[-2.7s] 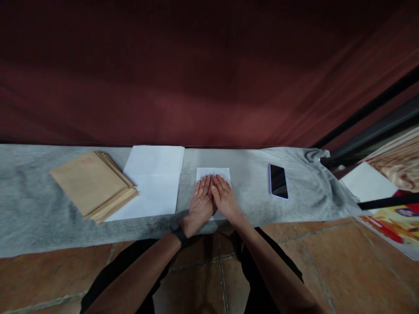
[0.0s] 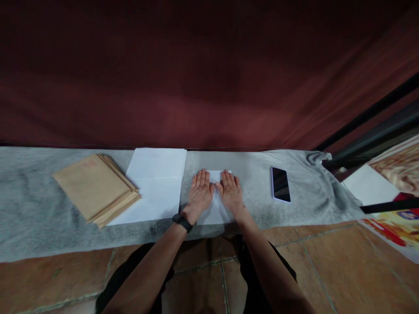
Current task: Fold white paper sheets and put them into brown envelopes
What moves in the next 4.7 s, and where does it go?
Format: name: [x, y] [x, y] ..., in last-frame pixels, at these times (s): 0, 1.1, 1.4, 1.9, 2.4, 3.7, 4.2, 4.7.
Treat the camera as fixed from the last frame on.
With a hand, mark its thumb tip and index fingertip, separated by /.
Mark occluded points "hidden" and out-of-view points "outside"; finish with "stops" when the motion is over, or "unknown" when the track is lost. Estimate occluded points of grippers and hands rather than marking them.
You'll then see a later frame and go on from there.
left hand: [211, 186]/[208, 173] [221, 204]/[218, 188] [219, 204]/[217, 188] [215, 208]/[217, 190] [215, 208]/[207, 189] [214, 218]/[211, 199] [210, 212]/[201, 194] [218, 199]/[219, 183]
right hand: [218, 184]/[222, 174] [220, 195]/[222, 182] [226, 192]/[228, 180] [214, 206]/[217, 190] [223, 206]/[228, 189] [222, 215]/[226, 196] [227, 210]/[230, 193] [214, 195]/[215, 182]

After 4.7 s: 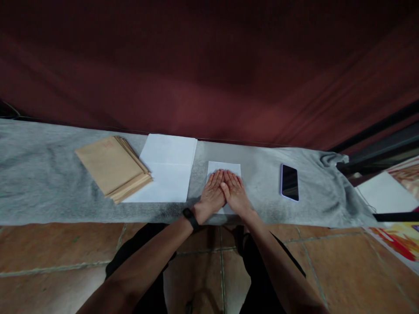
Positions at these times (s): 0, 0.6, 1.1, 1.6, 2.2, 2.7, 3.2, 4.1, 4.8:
left hand: [225, 190]/[227, 175] [218, 180]/[214, 167] [221, 196]/[223, 179] [225, 204]/[220, 185] [225, 205]/[223, 188] [220, 207]/[214, 187] [223, 193]/[223, 179] [212, 172]/[211, 162] [215, 173]/[213, 161]
right hand: [222, 185]/[224, 173] [229, 180]/[235, 169] [225, 190]/[227, 176] [231, 197]/[234, 181] [231, 198]/[233, 183] [231, 202]/[235, 185] [227, 190]/[228, 178] [239, 181]/[241, 177] [234, 184]/[238, 181]

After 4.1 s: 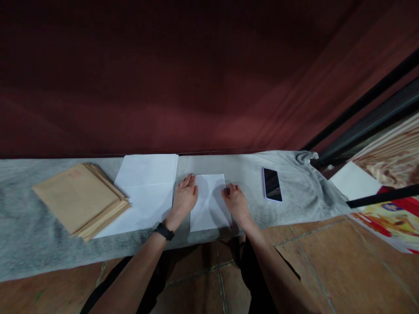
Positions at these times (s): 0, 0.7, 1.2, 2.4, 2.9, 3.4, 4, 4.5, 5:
left hand: [196, 187]/[195, 177] [200, 187]/[196, 175] [201, 183]/[196, 169] [192, 192]/[190, 183] [209, 199]/[202, 185] [191, 193]/[187, 182] [188, 192]/[187, 181] [215, 198]/[209, 184] [214, 202]/[211, 187]
right hand: [224, 191]/[227, 187] [220, 196]/[224, 192] [218, 192]/[219, 192] [208, 199]/[210, 187] [211, 198]/[213, 184] [220, 194]/[224, 182] [212, 199]/[214, 186] [215, 196]/[216, 184] [225, 194]/[231, 182]

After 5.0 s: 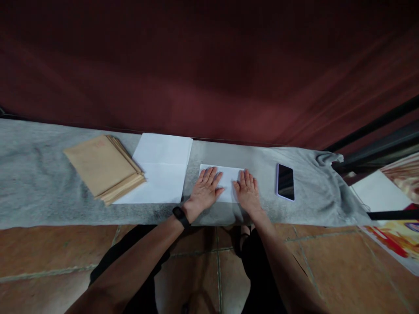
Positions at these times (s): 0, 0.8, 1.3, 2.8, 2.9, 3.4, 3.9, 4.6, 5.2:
folded white paper sheet: [222, 184] [223, 184] [222, 184] [222, 185] [221, 184] [224, 183] [246, 160] [221, 178] [224, 185]
left hand: [223, 189]/[222, 174] [226, 196]/[226, 181] [216, 191]/[211, 175] [215, 183]/[211, 168] [215, 184]/[214, 168] [215, 185]/[217, 173] [208, 167]/[198, 153] [214, 182]/[212, 177] [211, 176]/[211, 172]
right hand: [235, 183]/[242, 172] [228, 189]/[230, 176] [234, 187]/[241, 175] [240, 182]/[246, 174] [242, 182]/[247, 174] [243, 184]/[245, 189] [268, 169]/[266, 170] [222, 184]/[218, 179] [243, 178]/[242, 177]

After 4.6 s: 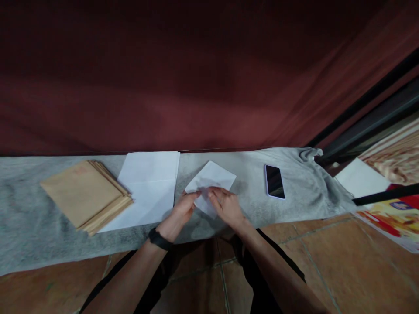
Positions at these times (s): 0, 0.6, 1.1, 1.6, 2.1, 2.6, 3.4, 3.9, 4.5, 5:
folded white paper sheet: [211, 188] [214, 194] [214, 194] [212, 195] [212, 195] [213, 196] [213, 194] [216, 188] [218, 187] [218, 191]
left hand: [204, 193]/[202, 188] [200, 187]/[200, 183] [198, 187]/[190, 171] [210, 196]/[210, 180] [206, 197]/[202, 183] [200, 197]/[193, 183] [213, 214]/[211, 195] [204, 207]/[212, 194] [204, 208]/[218, 197] [205, 205]/[210, 204]
right hand: [211, 194]/[207, 189] [232, 185]/[231, 183] unknown

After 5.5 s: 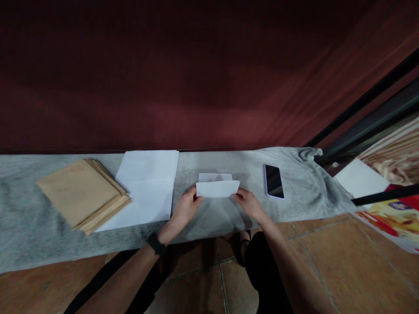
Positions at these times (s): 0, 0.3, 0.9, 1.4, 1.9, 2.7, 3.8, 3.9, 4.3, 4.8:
left hand: [201, 198]/[203, 191] [201, 194]/[200, 181] [201, 190]/[197, 173] [201, 191]/[199, 174] [201, 191]/[199, 175] [210, 199]/[210, 185] [210, 196]/[211, 182] [210, 196]/[213, 182] [207, 191]/[207, 178] [204, 190]/[201, 177]
right hand: [232, 196]/[229, 198] [233, 193]/[232, 198] [232, 192]/[232, 193] [232, 192]/[233, 192] [232, 192]/[233, 191] [215, 202]/[215, 188] [214, 194]/[217, 182] [210, 193]/[213, 182] [211, 190]/[215, 179] [219, 191]/[227, 179]

